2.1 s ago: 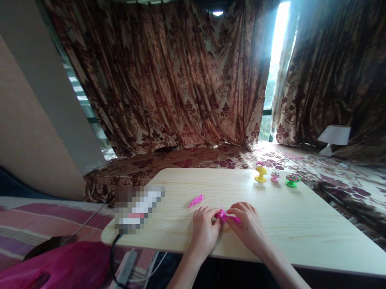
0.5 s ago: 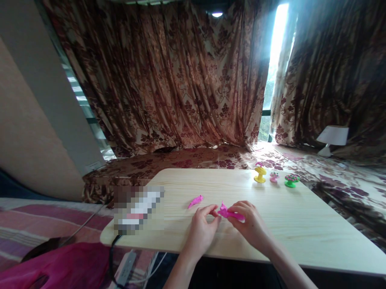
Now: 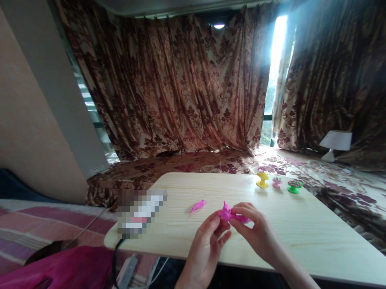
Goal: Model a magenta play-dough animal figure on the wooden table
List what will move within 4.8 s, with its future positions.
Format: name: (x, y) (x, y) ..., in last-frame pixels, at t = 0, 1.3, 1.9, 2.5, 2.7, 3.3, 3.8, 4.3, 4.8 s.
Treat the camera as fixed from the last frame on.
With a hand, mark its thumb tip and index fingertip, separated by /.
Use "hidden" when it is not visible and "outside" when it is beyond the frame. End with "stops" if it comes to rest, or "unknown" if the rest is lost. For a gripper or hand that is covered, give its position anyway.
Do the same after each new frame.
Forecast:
long magenta play-dough animal figure: (232, 215) (228, 225) (232, 260) (234, 265) (235, 267) (237, 260) (226, 239) (225, 243) (218, 257)
left hand: (218, 218)/(221, 212) (225, 229)/(223, 216) (221, 235)/(226, 230) (228, 243)/(232, 239) (225, 244)/(231, 241) (227, 240)/(235, 235) (214, 228)/(215, 221) (213, 227)/(211, 217) (218, 231)/(225, 229)
right hand: (231, 220)/(228, 217) (229, 230)/(223, 228) (236, 226)/(230, 217) (228, 238)/(225, 237) (229, 235)/(224, 237) (233, 234)/(227, 230) (231, 255)/(226, 241) (235, 266)/(234, 238) (247, 245)/(241, 229)

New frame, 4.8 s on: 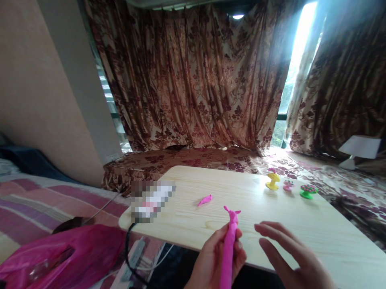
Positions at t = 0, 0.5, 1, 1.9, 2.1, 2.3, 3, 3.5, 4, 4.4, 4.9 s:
long magenta play-dough animal figure: (228, 251) (243, 255) (250, 257) (247, 237) (248, 232) (251, 231) (256, 239) (257, 250) (260, 255) (260, 254) (257, 252)
left hand: (229, 226)/(236, 225) (239, 234)/(250, 238) (244, 238)/(247, 228) (240, 235)/(234, 225) (241, 239)/(235, 224) (238, 240)/(234, 226) (249, 255)/(242, 229) (258, 259)/(264, 241) (261, 261)/(264, 256) (262, 264)/(265, 247) (264, 267)/(263, 248)
right hand: (260, 244)/(255, 227) (254, 235)/(251, 228) (250, 237)/(249, 231) (254, 251)/(248, 235) (257, 242)/(252, 231) (262, 243)/(257, 231) (267, 250)/(258, 239) (276, 256)/(264, 230) (266, 250)/(260, 253) (269, 251)/(257, 234) (265, 252)/(253, 235)

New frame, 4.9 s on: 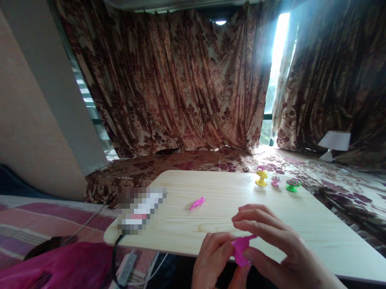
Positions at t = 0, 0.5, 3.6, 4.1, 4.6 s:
right hand: (247, 249)/(235, 235) (245, 244)/(238, 242) (252, 242)/(238, 238) (256, 240)/(240, 237) (263, 233)/(246, 223)

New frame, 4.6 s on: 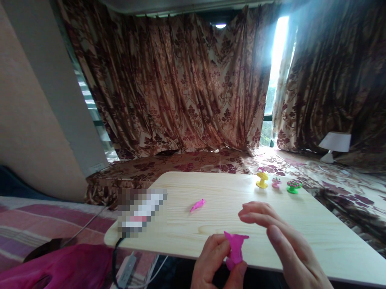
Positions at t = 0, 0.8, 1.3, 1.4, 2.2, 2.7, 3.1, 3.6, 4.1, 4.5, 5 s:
long magenta play-dough animal figure: (235, 249) (222, 250) (230, 247) (229, 249) (234, 250) (235, 252) (228, 251) (229, 254) (230, 253) (230, 255) (237, 248)
left hand: (246, 262)/(245, 244) (218, 225)/(225, 220) (223, 222)/(227, 217) (223, 224)/(228, 220) (227, 225)/(229, 219) (226, 225)/(227, 218) (223, 226)/(227, 225) (227, 231)/(227, 227) (227, 232)/(227, 228) (228, 232)/(230, 230) (224, 229)/(223, 225)

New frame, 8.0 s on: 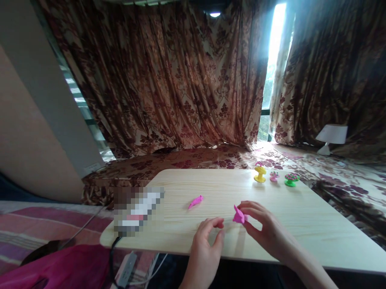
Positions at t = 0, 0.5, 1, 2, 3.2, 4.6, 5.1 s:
long magenta play-dough animal figure: (240, 216) (240, 232) (233, 228) (244, 235) (239, 236) (244, 238) (234, 227)
left hand: (222, 230)/(226, 221) (227, 231)/(229, 228) (230, 228)/(229, 230) (223, 228)/(229, 232) (225, 229)/(229, 224) (225, 232)/(228, 239) (224, 225)/(233, 252)
right hand: (244, 222)/(237, 221) (239, 232)/(233, 232) (237, 236)/(235, 241) (242, 229)/(232, 227) (237, 230)/(228, 230) (240, 230)/(232, 230) (238, 232)/(229, 233)

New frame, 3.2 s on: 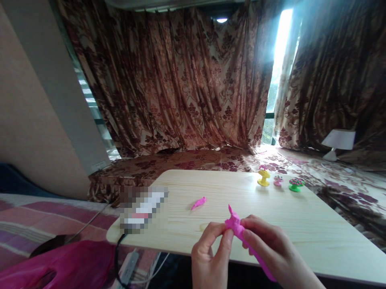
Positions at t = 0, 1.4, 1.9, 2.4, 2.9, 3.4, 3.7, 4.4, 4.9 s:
long magenta play-dough animal figure: (245, 238) (249, 239) (240, 228) (234, 226) (241, 224) (240, 227) (241, 226) (240, 225) (237, 223)
left hand: (231, 229)/(235, 225) (230, 233)/(234, 240) (230, 225)/(239, 253) (237, 226)/(241, 233) (231, 229)/(227, 215) (229, 229)/(231, 222) (230, 228)/(230, 218) (230, 235)/(228, 216) (238, 244)/(229, 218)

